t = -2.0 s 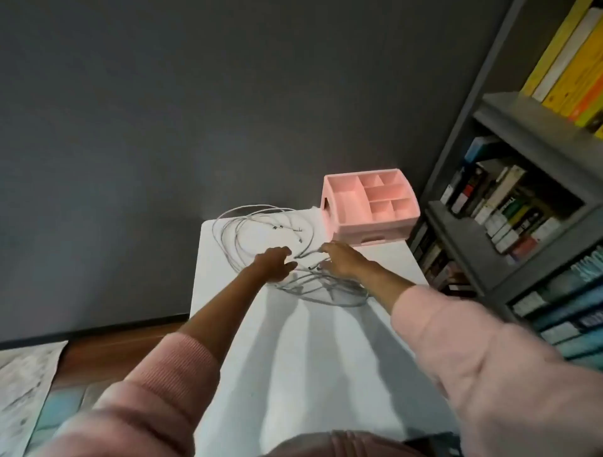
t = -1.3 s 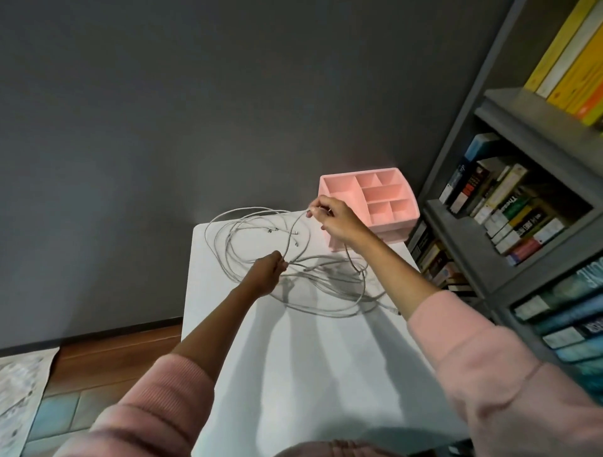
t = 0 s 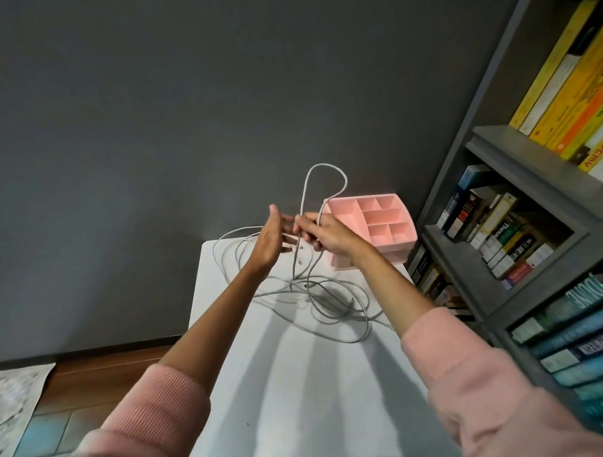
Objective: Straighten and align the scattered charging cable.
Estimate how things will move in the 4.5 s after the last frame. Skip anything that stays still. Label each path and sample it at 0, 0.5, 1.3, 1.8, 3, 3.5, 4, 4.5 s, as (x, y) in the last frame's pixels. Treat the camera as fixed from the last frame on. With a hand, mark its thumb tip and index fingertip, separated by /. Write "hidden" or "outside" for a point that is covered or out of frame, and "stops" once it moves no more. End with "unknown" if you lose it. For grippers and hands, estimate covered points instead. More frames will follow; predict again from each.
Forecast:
white charging cable: (325, 200) (370, 132) (371, 358) (365, 331) (364, 358) (365, 372) (362, 370) (336, 358)
left hand: (274, 205)/(298, 224) (307, 255)/(315, 270) (265, 293)/(276, 302) (288, 290)/(294, 296) (236, 268)/(249, 277) (226, 285)/(239, 292) (224, 306)/(235, 311) (216, 322)/(225, 323)
right hand: (296, 217)/(296, 233) (332, 138)/(325, 158) (385, 299)/(383, 303) (302, 277)/(312, 268) (274, 298)/(283, 315) (294, 324)/(305, 341) (322, 351)/(320, 362) (345, 364)/(344, 368)

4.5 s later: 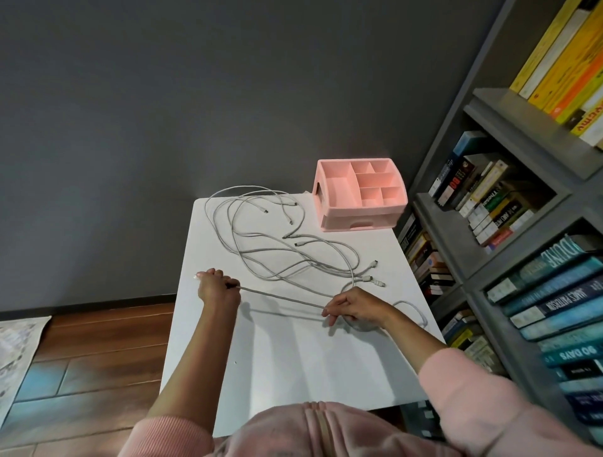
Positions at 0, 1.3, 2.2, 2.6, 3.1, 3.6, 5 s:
white charging cable: (320, 306) (312, 322) (309, 316) (312, 317) (310, 314) (307, 310) (320, 251)
left hand: (206, 269)/(215, 270) (260, 270)/(271, 284) (261, 306)/(254, 319) (259, 305)/(250, 321) (244, 307)/(237, 321) (239, 314)/(234, 326) (293, 263)/(286, 274)
right hand: (328, 311)/(327, 316) (334, 323)/(331, 327) (352, 324)/(352, 333) (357, 321)/(366, 332) (374, 312)/(389, 323) (381, 308)/(379, 316) (364, 216)/(366, 226)

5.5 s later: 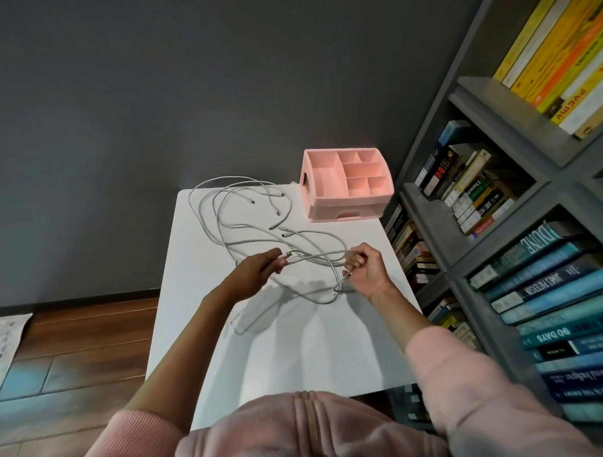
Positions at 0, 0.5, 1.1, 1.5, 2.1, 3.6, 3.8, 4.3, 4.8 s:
white charging cable: (306, 257) (301, 254) (310, 279) (315, 275) (318, 283) (301, 314) (303, 311) (292, 310) (292, 311)
white charging cable: (297, 293) (297, 293) (297, 293) (297, 293) (297, 293) (297, 293) (297, 293) (269, 250) (257, 222)
left hand: (284, 259)/(275, 272) (281, 262)/(273, 275) (279, 270)/(270, 283) (282, 269)/(272, 282) (267, 271)/(259, 286) (218, 249)/(224, 270) (218, 243)/(224, 267) (221, 250)/(227, 260) (227, 241)/(241, 247)
right hand: (350, 252)/(363, 259) (339, 224)/(352, 235) (361, 284)/(359, 281) (387, 277)/(388, 273) (427, 290)/(426, 288) (364, 288)/(367, 285) (348, 260)/(340, 262) (314, 253)/(317, 259) (284, 231)/(279, 230)

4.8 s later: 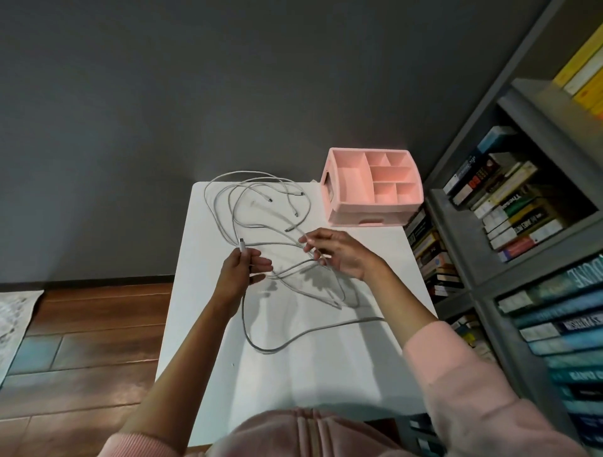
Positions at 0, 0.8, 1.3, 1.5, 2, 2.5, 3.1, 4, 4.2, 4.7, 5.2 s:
white charging cable: (311, 330) (326, 338) (298, 344) (306, 343) (307, 342) (308, 331) (315, 332) (309, 345) (310, 346) (317, 344) (334, 349)
white charging cable: (316, 297) (314, 361) (292, 324) (292, 326) (321, 332) (333, 322) (305, 300) (330, 324) (337, 324) (334, 318) (333, 304)
left hand: (245, 248)/(260, 256) (250, 252)/(271, 249) (212, 257)/(224, 266) (200, 262)/(213, 269) (185, 265)/(198, 270) (180, 256)/(195, 260) (279, 273)/(281, 290) (261, 316)/(254, 332) (262, 320)/(257, 332) (254, 305)/(257, 308) (288, 302)/(291, 313)
right hand: (307, 242)/(302, 242) (276, 283)/(277, 302) (273, 312)/(286, 330) (283, 327)/(296, 344) (310, 341)/(318, 356) (326, 327)/(334, 343) (293, 291)/(304, 307) (347, 316)/(357, 332) (359, 315)/(368, 331) (362, 311)/(372, 324) (352, 295)/(358, 312)

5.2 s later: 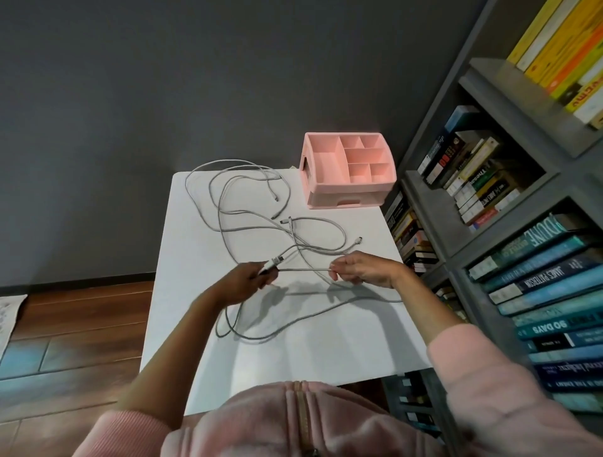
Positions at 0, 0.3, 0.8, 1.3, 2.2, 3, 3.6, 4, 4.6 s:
white charging cable: (311, 315) (306, 315) (309, 312) (310, 311) (330, 307) (302, 307) (289, 302) (280, 297) (273, 288)
white charging cable: (306, 269) (310, 273) (309, 264) (305, 263) (335, 276) (301, 299) (285, 302) (271, 294) (277, 279)
white charging cable: (283, 253) (283, 253) (283, 253) (283, 253) (283, 253) (283, 253) (283, 253) (283, 253) (248, 254)
left hand: (267, 274)/(269, 283) (249, 277)/(256, 286) (226, 274)/(229, 285) (209, 271)/(214, 284) (292, 272)/(293, 280) (239, 251)/(254, 259) (221, 214)/(224, 237) (176, 215)/(177, 241) (171, 217)/(185, 238)
right hand: (328, 265)/(334, 280) (366, 268)/(373, 282) (389, 252)/(396, 270) (421, 254)/(420, 267) (428, 269)/(423, 261) (355, 294)/(354, 297) (246, 278)/(242, 299) (261, 288)/(275, 303) (330, 230)/(323, 231)

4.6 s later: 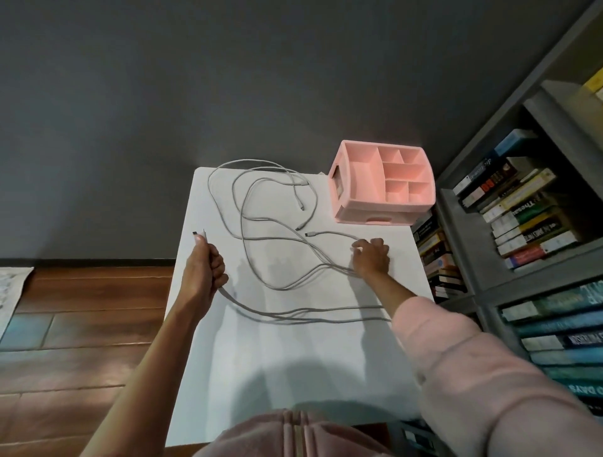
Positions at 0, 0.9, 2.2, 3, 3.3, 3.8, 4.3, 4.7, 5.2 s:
white charging cable: (301, 319) (316, 318) (335, 348) (312, 347) (314, 346) (315, 348) (319, 353) stops
white charging cable: (306, 310) (321, 314) (329, 349) (306, 343) (309, 342) (309, 343) (311, 355) (315, 354) (316, 335)
white charging cable: (283, 287) (271, 277) (286, 336) (322, 333) (339, 332) (350, 335) (337, 328) (325, 319) (332, 325)
left hand: (198, 231)/(211, 256) (237, 241)/(251, 252) (248, 247)/(255, 271) (184, 272)/(200, 288) (180, 273)/(196, 288) (177, 267)/(191, 285) (304, 302)/(283, 309) (306, 316)/(296, 335) (273, 310)/(261, 324)
right hand: (359, 251)/(351, 250) (342, 204)/(335, 194) (269, 308)/(275, 328) (316, 348)/(326, 362) (328, 344)/(334, 358) (339, 341)/(352, 358) (319, 325)/(330, 344) (311, 316)/(315, 334) (351, 328)/(353, 341)

